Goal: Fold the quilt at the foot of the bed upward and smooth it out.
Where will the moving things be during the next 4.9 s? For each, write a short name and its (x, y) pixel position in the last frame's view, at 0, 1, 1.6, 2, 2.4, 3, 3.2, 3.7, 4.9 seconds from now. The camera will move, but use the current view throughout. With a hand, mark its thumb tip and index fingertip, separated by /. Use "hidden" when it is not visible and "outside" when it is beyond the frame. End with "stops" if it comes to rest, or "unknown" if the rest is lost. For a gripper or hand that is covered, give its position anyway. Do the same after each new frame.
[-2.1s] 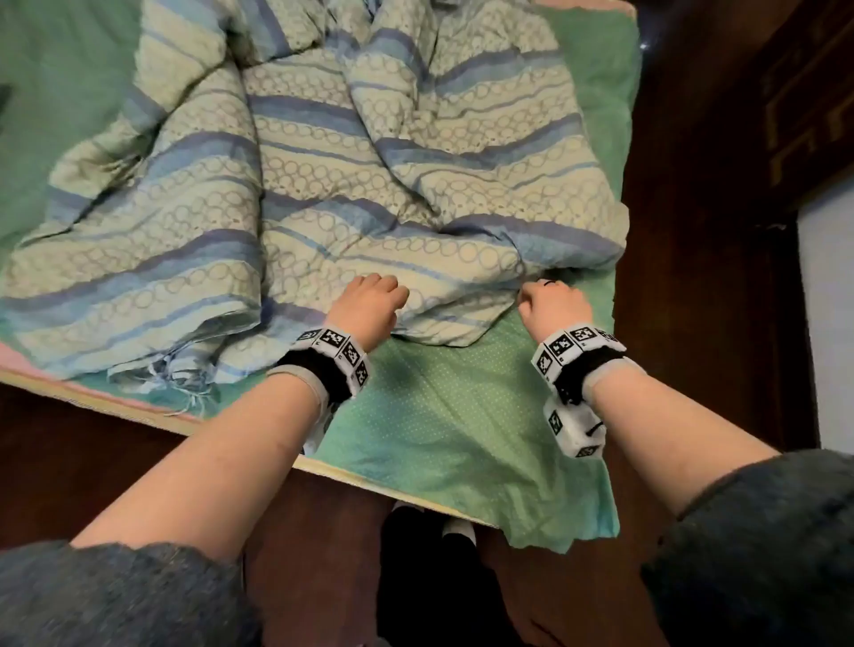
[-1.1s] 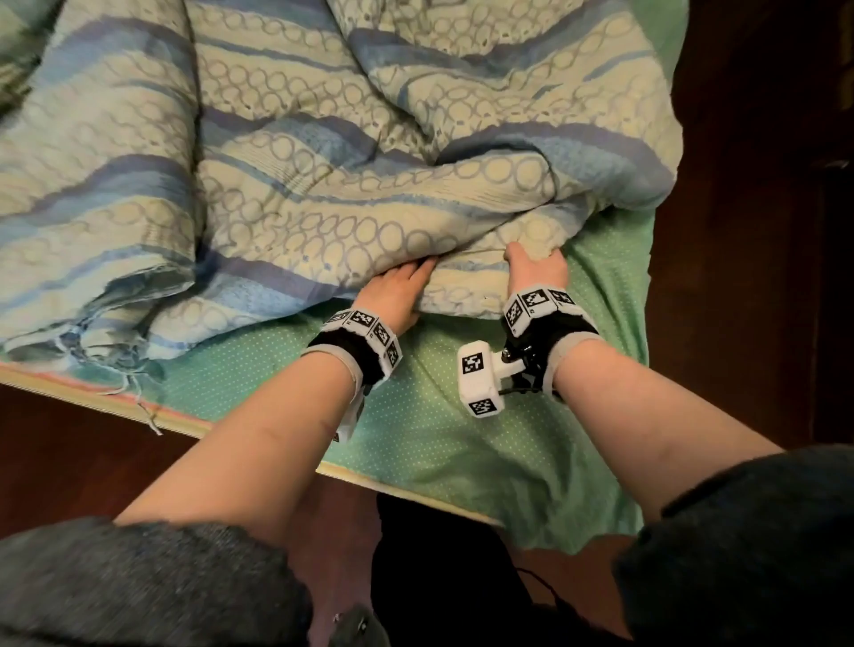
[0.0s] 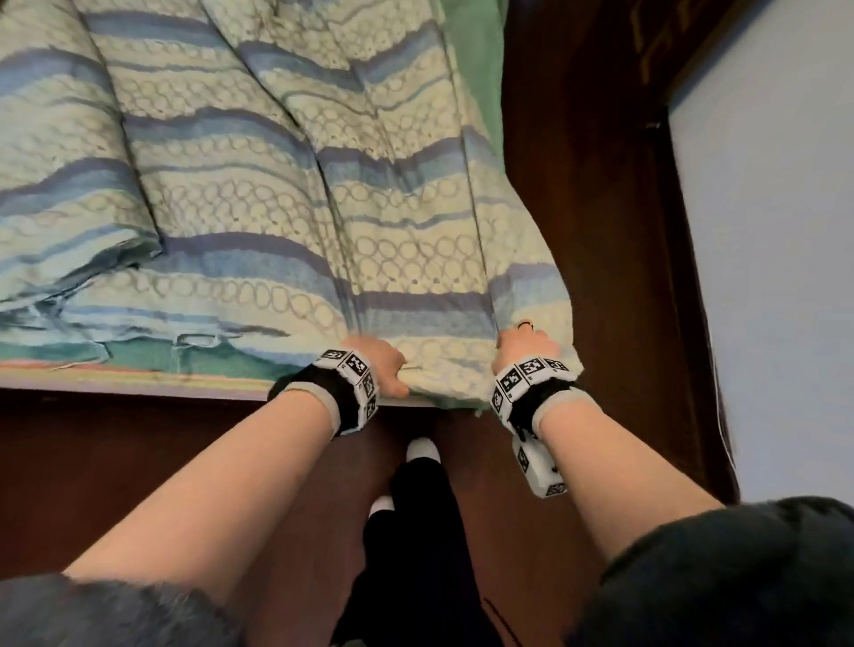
blue and cream striped quilt: (280, 180) (342, 225) (329, 168) (379, 154) (220, 221) (220, 221) (220, 221) (220, 221) (267, 94)
left hand: (410, 389)/(395, 372) (437, 340)/(434, 292) (455, 299)/(450, 301) (510, 254)/(497, 253) (516, 225)/(497, 211) (491, 74)/(472, 53) (503, 47)/(488, 30) outside outside
right hand: (511, 348)/(510, 341) (468, 336)/(451, 290) (479, 305)/(483, 296) (537, 261)/(547, 255) (562, 235)/(528, 221) (540, 87)/(517, 49) (554, 68)/(529, 34) outside outside

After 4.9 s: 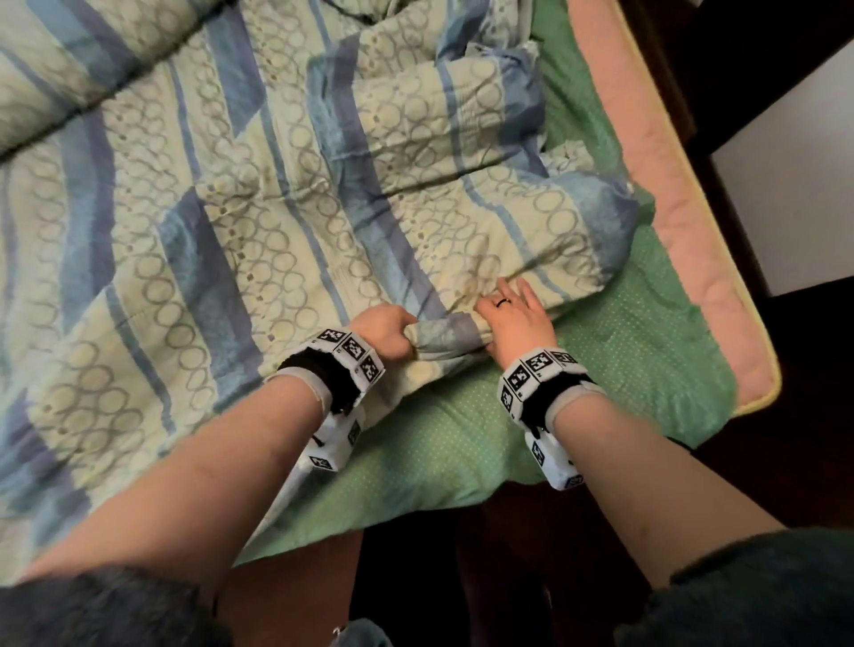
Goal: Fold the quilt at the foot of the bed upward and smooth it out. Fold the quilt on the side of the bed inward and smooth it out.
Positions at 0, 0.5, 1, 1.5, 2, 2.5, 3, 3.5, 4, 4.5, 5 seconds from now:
blue and cream striped quilt: (247, 213) (249, 296) (372, 355) (425, 358) (445, 351) (272, 187) stops
left hand: (413, 348)/(415, 342) (458, 485)/(444, 489) (500, 524)/(500, 453) (508, 421)/(499, 411) (560, 446)/(546, 449) (518, 448)/(510, 397) (472, 388)/(449, 345) (503, 423)/(502, 382) (748, 349)/(756, 306) outside outside
right hand: (493, 336)/(474, 298) (566, 479)/(583, 481) (582, 463)/(604, 409) (635, 434)/(651, 429) (759, 449)/(783, 444) (643, 437)/(677, 381) (477, 405)/(473, 357) (600, 390)/(641, 364) (783, 347)/(838, 270) outside outside

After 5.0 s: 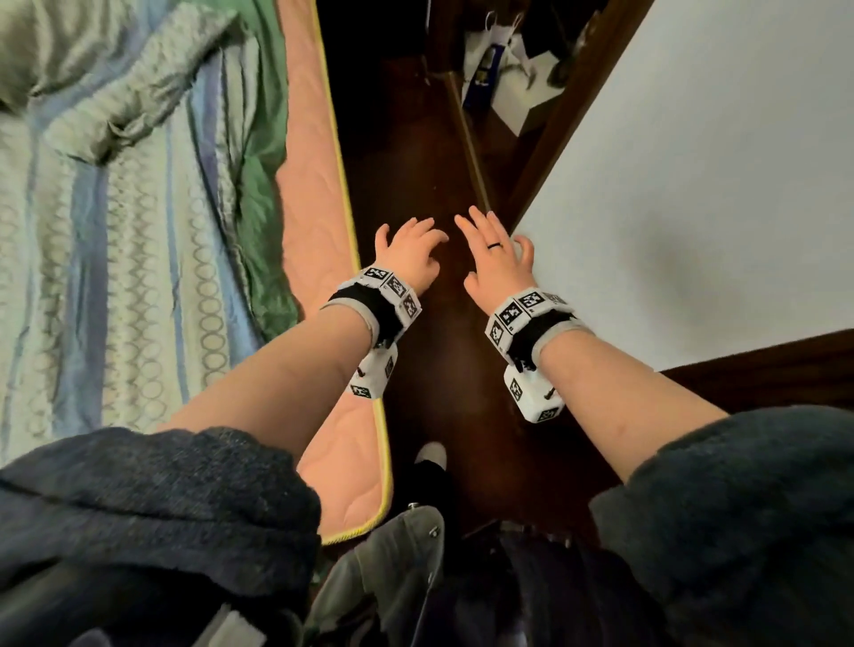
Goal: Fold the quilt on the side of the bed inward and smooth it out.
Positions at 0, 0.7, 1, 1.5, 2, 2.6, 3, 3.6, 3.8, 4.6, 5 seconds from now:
blue and cream striped quilt: (107, 227) (107, 227) (107, 227) (107, 227) (107, 227) (107, 227) (107, 227) (116, 351) (109, 349) (14, 306) (11, 191)
left hand: (427, 258)/(445, 231) (383, 35)/(382, 27) outside outside outside (137, 22)/(114, 39) (139, 108)/(139, 140) (139, 111)/(136, 144) (131, 98)/(133, 117) outside outside
right hand: (478, 271)/(462, 213) (440, 30)/outside outside outside outside outside (165, 51)/(117, 60) (178, 87)/(143, 94) (173, 73)/(140, 81) outside outside

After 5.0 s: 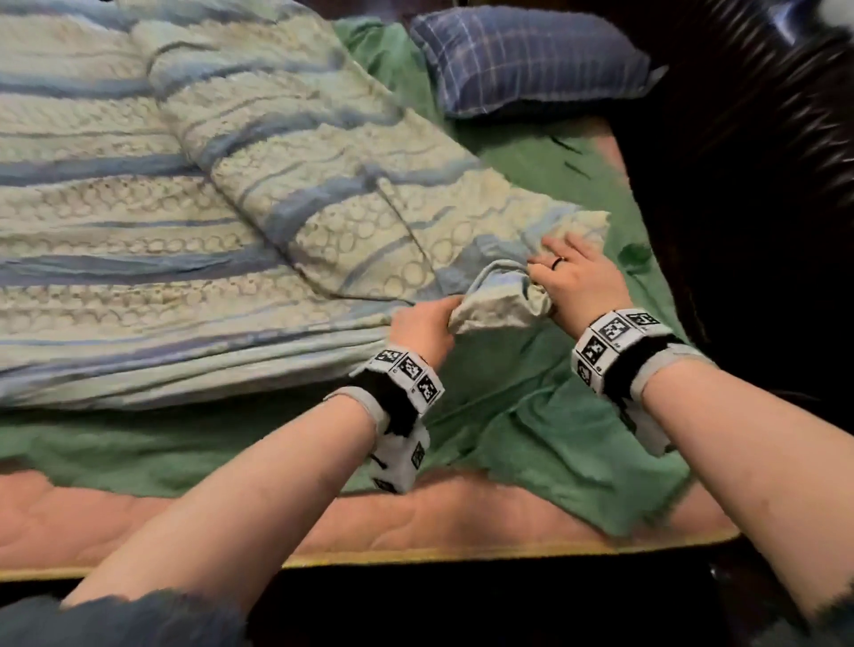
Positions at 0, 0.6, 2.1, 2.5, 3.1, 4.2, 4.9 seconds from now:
blue and cream striped quilt: (227, 207) (317, 285) (392, 226) (412, 224) (404, 231) (325, 295) (248, 286)
left hand: (449, 324)/(470, 296) (472, 448)/(463, 426) (490, 284)/(503, 283) (511, 205)/(514, 206) (542, 281)/(538, 245) (338, 439)/(337, 378) (256, 400)/(275, 386)
right hand: (549, 296)/(547, 298) (574, 438)/(571, 433) (499, 323)/(507, 306) (547, 262)/(550, 249) (585, 295)/(589, 304) (414, 435)/(396, 390) (363, 399)/(348, 392)

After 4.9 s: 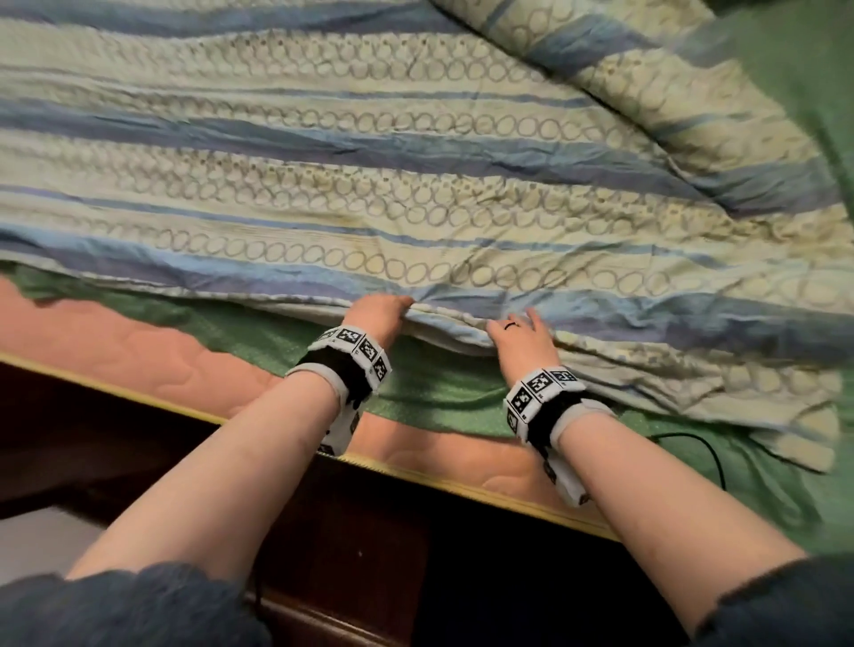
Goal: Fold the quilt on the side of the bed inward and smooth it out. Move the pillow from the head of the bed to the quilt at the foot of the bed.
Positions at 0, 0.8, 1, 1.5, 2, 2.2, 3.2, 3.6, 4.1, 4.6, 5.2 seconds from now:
blue and cream striped quilt: (387, 180) (377, 182) (483, 124) stops
left hand: (391, 312)/(409, 299) (460, 387)/(461, 349) (452, 309)/(453, 292) (123, 166)/(139, 119) outside outside outside outside outside outside outside
right hand: (507, 336)/(488, 322) (499, 362)/(500, 360) (506, 297)/(497, 287) (169, 51)/(183, 58) outside outside outside outside outside outside outside

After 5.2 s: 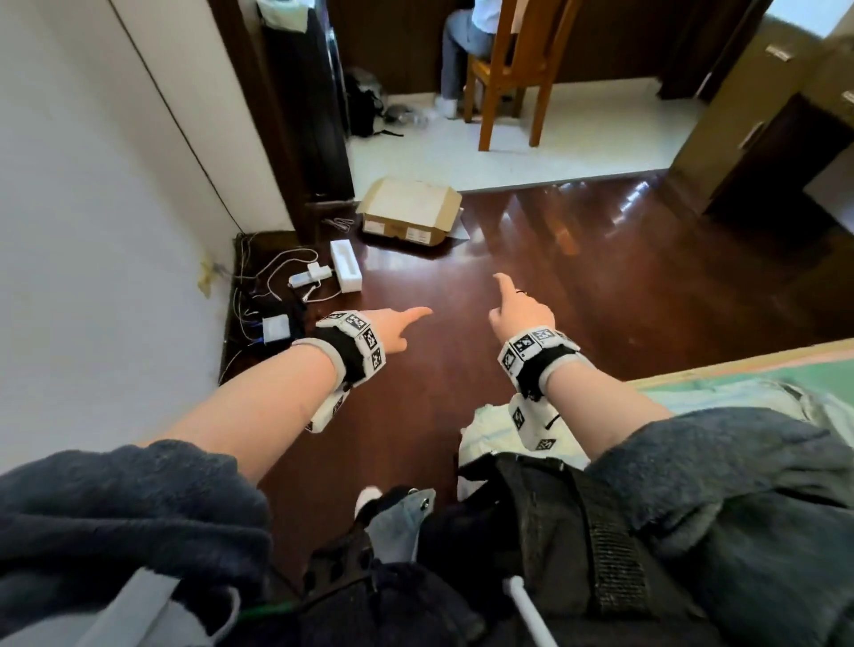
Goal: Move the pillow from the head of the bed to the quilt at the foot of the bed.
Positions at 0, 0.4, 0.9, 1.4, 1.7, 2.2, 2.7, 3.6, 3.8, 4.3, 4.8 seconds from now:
left hand: (403, 336)/(431, 304) (442, 196)/(469, 186) (621, 151)/(650, 155) (811, 168)/(835, 180) outside outside outside outside outside outside outside
right hand: (501, 311)/(496, 276) (553, 220)/(557, 208) (682, 180)/(687, 170) outside outside outside outside outside outside outside outside

